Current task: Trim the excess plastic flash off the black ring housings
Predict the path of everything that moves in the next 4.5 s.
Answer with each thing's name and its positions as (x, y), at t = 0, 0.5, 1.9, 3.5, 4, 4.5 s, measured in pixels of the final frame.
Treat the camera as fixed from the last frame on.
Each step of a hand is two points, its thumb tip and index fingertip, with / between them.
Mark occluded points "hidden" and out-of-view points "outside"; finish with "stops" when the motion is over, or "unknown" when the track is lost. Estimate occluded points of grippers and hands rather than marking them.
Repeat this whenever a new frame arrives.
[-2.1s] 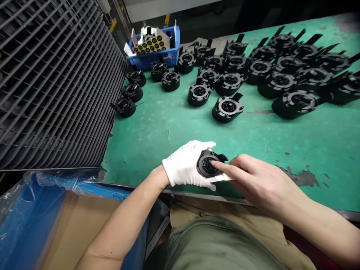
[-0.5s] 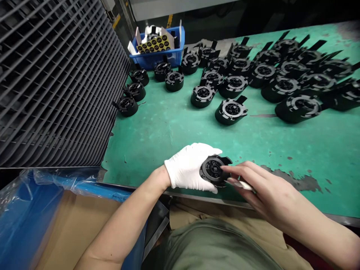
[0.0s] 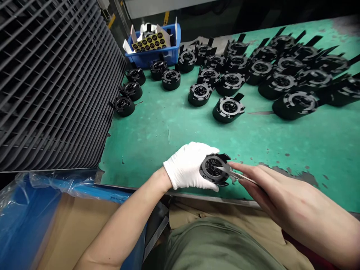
black ring housing: (214, 169) (214, 169) (224, 173) (215, 172) stops
slim trimming knife: (238, 176) (228, 172) (248, 158) (231, 163) (232, 165) (239, 165)
left hand: (225, 192)/(217, 166) (224, 194)/(219, 161) (226, 191)/(225, 150) (223, 200)/(227, 153) (226, 199)/(227, 153) (224, 204)/(225, 155)
right hand: (245, 180)/(228, 168) (262, 194)/(224, 166) (256, 161)/(244, 157) (242, 156)/(220, 162) (249, 161)/(226, 163) (251, 173)/(236, 165)

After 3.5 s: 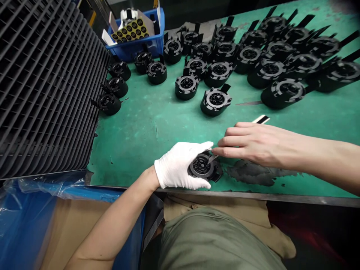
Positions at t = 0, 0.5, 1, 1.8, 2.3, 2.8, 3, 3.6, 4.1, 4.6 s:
slim trimming knife: (218, 156) (219, 159) (226, 157) (220, 163) (220, 163) (220, 164) (222, 161) stops
right hand: (229, 149)/(208, 156) (235, 153)/(213, 157) (238, 165)/(223, 158) (236, 167)/(218, 163) (242, 167)/(220, 160) (241, 167)/(221, 163) (236, 166)/(222, 160) (255, 170)/(221, 162) (241, 159)/(218, 163) (240, 156)/(219, 160)

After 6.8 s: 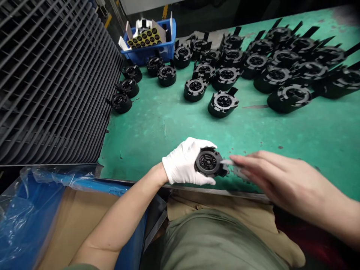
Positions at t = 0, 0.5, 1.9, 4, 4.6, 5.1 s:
slim trimming knife: (233, 163) (239, 163) (222, 161) (234, 156) (230, 157) (225, 155)
left hand: (217, 186)/(215, 147) (221, 185)/(206, 147) (218, 177)/(214, 148) (218, 183)/(216, 146) stops
right hand: (245, 170)/(227, 161) (241, 165)/(231, 158) (238, 163)/(226, 167) (241, 163)/(234, 164) (233, 157)/(229, 156) (235, 153)/(224, 157)

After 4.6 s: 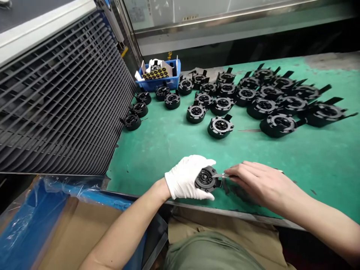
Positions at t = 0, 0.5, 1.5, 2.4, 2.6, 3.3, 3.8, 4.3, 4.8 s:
slim trimming knife: (227, 176) (223, 174) (223, 177) (222, 177) (223, 174) (219, 174) (217, 172) (214, 171) (220, 166)
left hand: (216, 205)/(214, 163) (218, 204)/(215, 163) (217, 203)/(214, 165) (217, 203)/(215, 166) (216, 204)/(215, 163) (214, 201)/(217, 163) (213, 203)/(216, 163) (211, 203)/(213, 156) (212, 202)/(212, 152)
right hand: (230, 176)/(227, 175) (232, 172)/(222, 176) (229, 176)/(223, 178) (229, 173)/(220, 178) (232, 171)/(221, 175) (229, 172)/(221, 177) (225, 167)/(227, 178) (217, 167)/(225, 174) (221, 172)/(213, 166)

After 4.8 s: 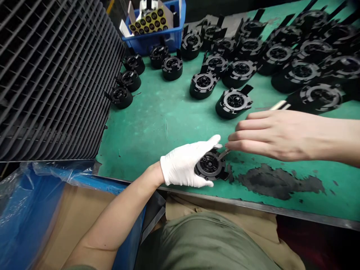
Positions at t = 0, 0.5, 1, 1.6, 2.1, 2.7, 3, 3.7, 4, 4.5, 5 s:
slim trimming knife: (228, 151) (228, 166) (237, 163) (237, 161) (229, 162) (228, 164) (237, 155) (228, 155) (225, 154) (226, 154) (222, 154)
left hand: (213, 189)/(219, 135) (210, 187)/(224, 142) (210, 188)/(225, 144) (210, 187)/(223, 144) (209, 186)/(224, 144) (209, 186)/(223, 140) (214, 183)/(211, 134) (201, 175)/(221, 140) (199, 176)/(219, 138) (201, 175)/(220, 140) (198, 175)/(220, 142)
right hand: (227, 159)/(219, 151) (247, 168)/(223, 164) (247, 166)/(220, 166) (247, 162)/(218, 163) (247, 161)/(221, 160) (246, 160)/(227, 160) (254, 159)/(236, 153) (243, 151)/(226, 152) (243, 147)/(223, 153) (244, 146)/(222, 152) (236, 146)/(219, 154)

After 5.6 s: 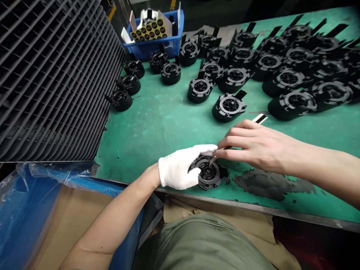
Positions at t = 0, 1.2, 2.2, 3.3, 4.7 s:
black ring housing: (208, 172) (209, 169) (204, 164) (204, 165) (208, 166)
slim trimming knife: (217, 157) (251, 174) (229, 173) (222, 167) (225, 168)
left hand: (196, 174)/(217, 148) (214, 198)/(218, 150) (210, 199)/(203, 163) (215, 199)/(206, 164) (217, 198)/(212, 145)
right hand: (231, 147)/(212, 156) (243, 175)/(236, 165) (234, 178)/(224, 171) (245, 180)/(218, 160) (252, 177)/(227, 166)

